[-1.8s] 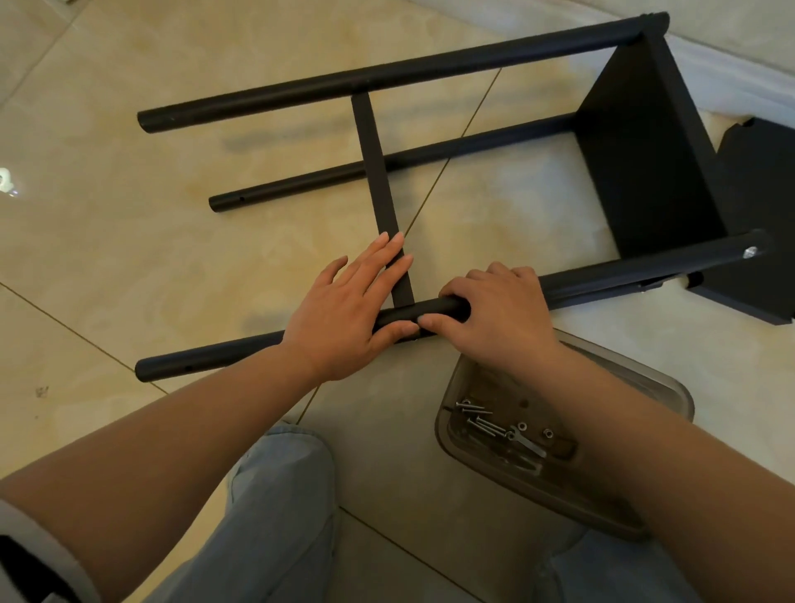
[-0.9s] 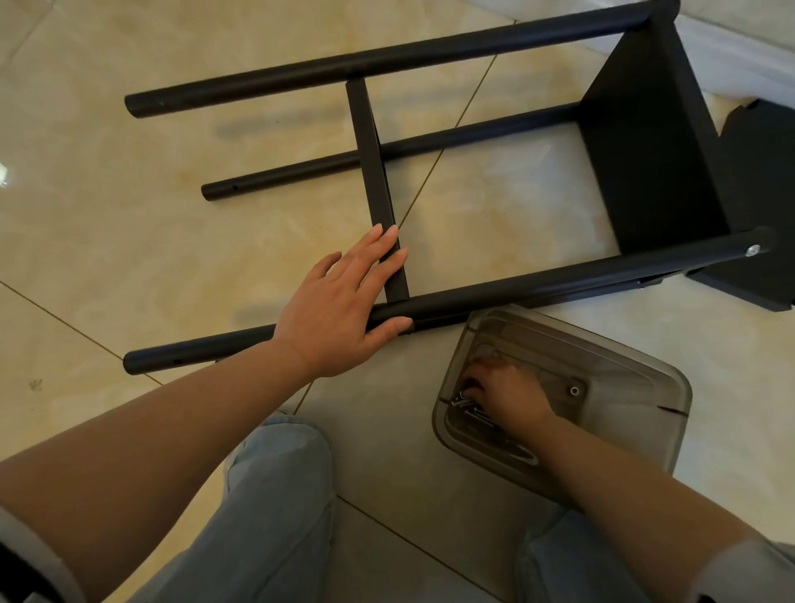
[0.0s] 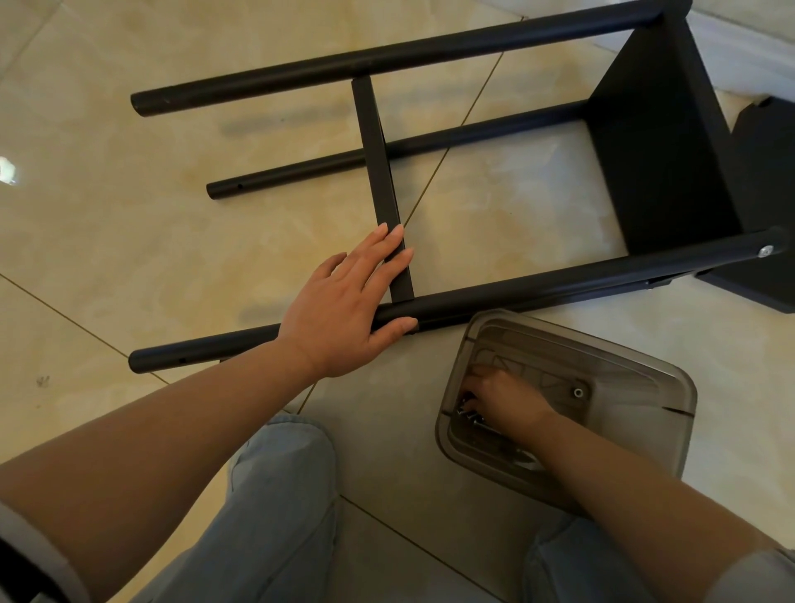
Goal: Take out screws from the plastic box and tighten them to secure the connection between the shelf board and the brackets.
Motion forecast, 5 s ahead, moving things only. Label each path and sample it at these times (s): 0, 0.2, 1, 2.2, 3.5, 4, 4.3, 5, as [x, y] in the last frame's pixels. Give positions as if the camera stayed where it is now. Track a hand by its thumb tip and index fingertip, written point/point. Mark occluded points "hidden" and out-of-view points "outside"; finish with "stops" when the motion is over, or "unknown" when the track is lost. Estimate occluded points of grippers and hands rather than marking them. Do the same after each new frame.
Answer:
black metal shelf rack: [383, 189] [383, 189] [383, 189] [344, 199] stops
left hand: [416, 312]/[405, 244] [416, 311]/[405, 242] [415, 312]/[404, 243] [340, 329]/[348, 264] [340, 327]/[346, 256] stops
right hand: [461, 394]/[451, 384] [464, 395]/[449, 383] [460, 361]/[448, 357] [355, 300]/[342, 296] [344, 308]/[340, 316] stops

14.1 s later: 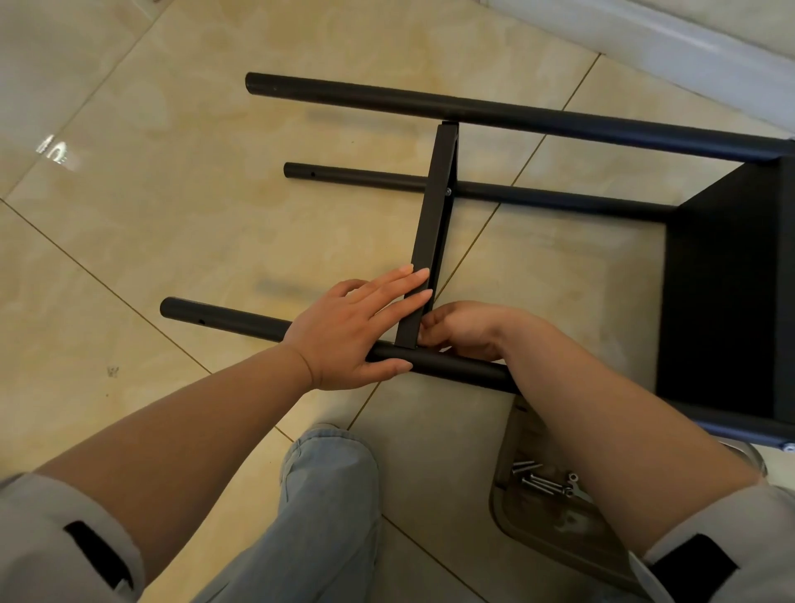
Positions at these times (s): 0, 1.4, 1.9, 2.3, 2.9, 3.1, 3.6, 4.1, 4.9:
black metal shelf rack: [432, 234] [433, 234] [433, 231] [433, 233] [434, 224] [426, 203] [433, 190] [438, 202] [435, 225]
small silver nut: hidden hidden [423, 341] [422, 342] [425, 332] [429, 300] hidden hidden hidden
left hand: [414, 355]/[427, 285] [414, 367]/[428, 285] [403, 358]/[428, 282] [416, 370]/[430, 282] [418, 374]/[428, 272] [417, 369]/[428, 264] [443, 366]/[429, 291] [448, 134]/[415, 47] [452, 277]/[428, 266]
right hand: [414, 343]/[402, 348] [410, 337]/[399, 342] [533, 161]/[532, 92] [524, 136]/[534, 103] [512, 90]/[517, 84] [505, 35]/[509, 18] [535, 55]/[545, 17] [545, 148]/[550, 104] [514, 270]/[524, 240]

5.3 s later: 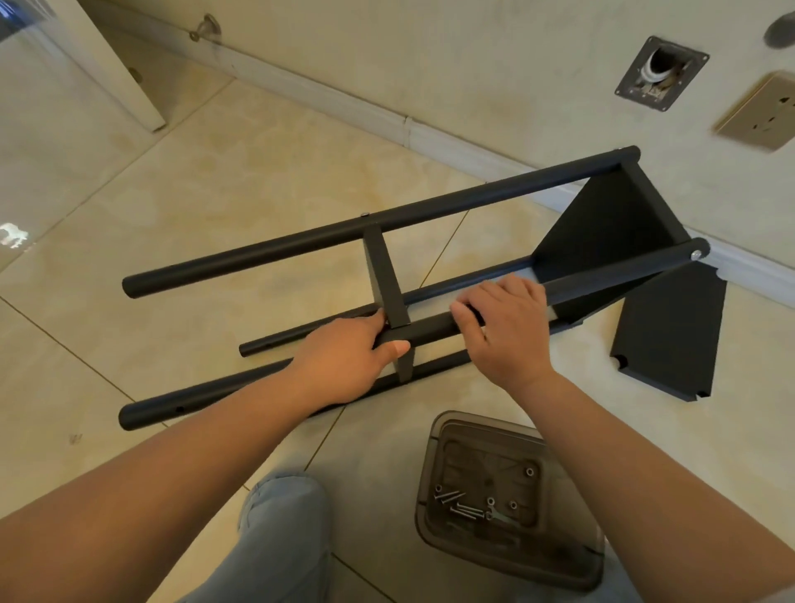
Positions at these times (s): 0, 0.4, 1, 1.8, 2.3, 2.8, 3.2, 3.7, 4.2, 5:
black metal shelf rack: [390, 298] [411, 298] [416, 301] stops
translucent gray plastic box: [511, 500] [511, 500] [507, 465] [514, 440] stops
long silver screw: hidden hidden hidden hidden hidden [466, 342] [446, 352] [437, 346] stops
left hand: [409, 337]/[397, 322] [438, 339]/[421, 262] [435, 342]/[424, 267] [433, 342]/[424, 268] [433, 344]/[424, 267] [434, 352]/[427, 266] [429, 351]/[428, 266] stops
right hand: [457, 296]/[456, 311] [485, 285]/[484, 296] [497, 392]/[495, 390] [452, 444]/[447, 441] [449, 454]/[449, 450] [458, 347]/[461, 341] [444, 345]/[445, 353] [422, 343]/[418, 340] [419, 340]/[421, 339] [412, 341]/[429, 323]

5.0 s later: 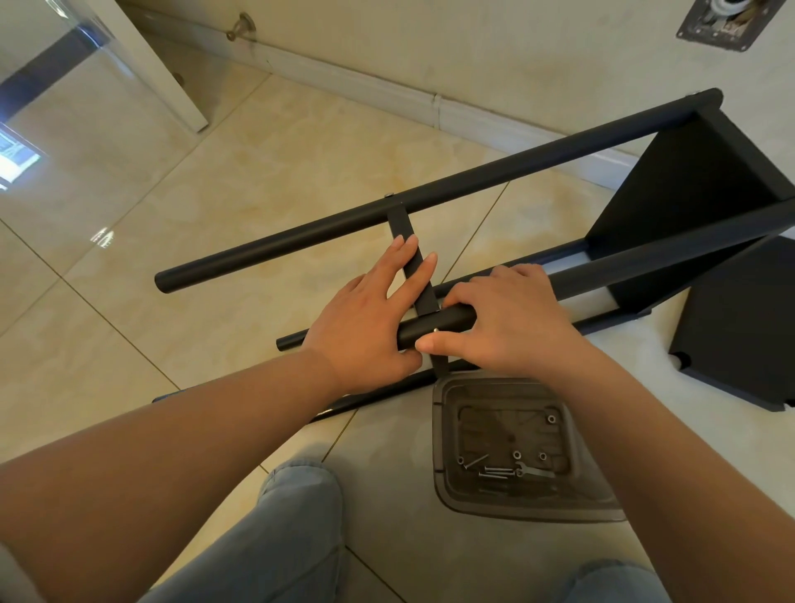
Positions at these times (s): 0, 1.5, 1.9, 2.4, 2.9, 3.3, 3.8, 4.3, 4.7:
black metal shelf rack: [422, 288] [422, 288] [422, 286] [422, 285] [421, 285] [422, 285] [422, 285] [412, 290] [380, 312]
small silver nut: [517, 455] [517, 455] [517, 455] [517, 455] [512, 452] [509, 450] [504, 448] [512, 362] [399, 349]
left hand: [433, 341]/[436, 248] [448, 321]/[436, 255] [445, 321]/[440, 258] [446, 322]/[439, 257] [446, 322]/[438, 257] [448, 322]/[439, 256] [448, 322]/[439, 256] [435, 332]/[428, 273] [387, 369]/[393, 308]
right hand: [407, 329]/[435, 310] [483, 338]/[485, 327] [519, 426]/[515, 415] [524, 428]/[522, 430] [522, 443]/[507, 432] [509, 452]/[500, 437] [507, 445]/[500, 435] [479, 357]/[457, 339] [401, 330]/[394, 330]

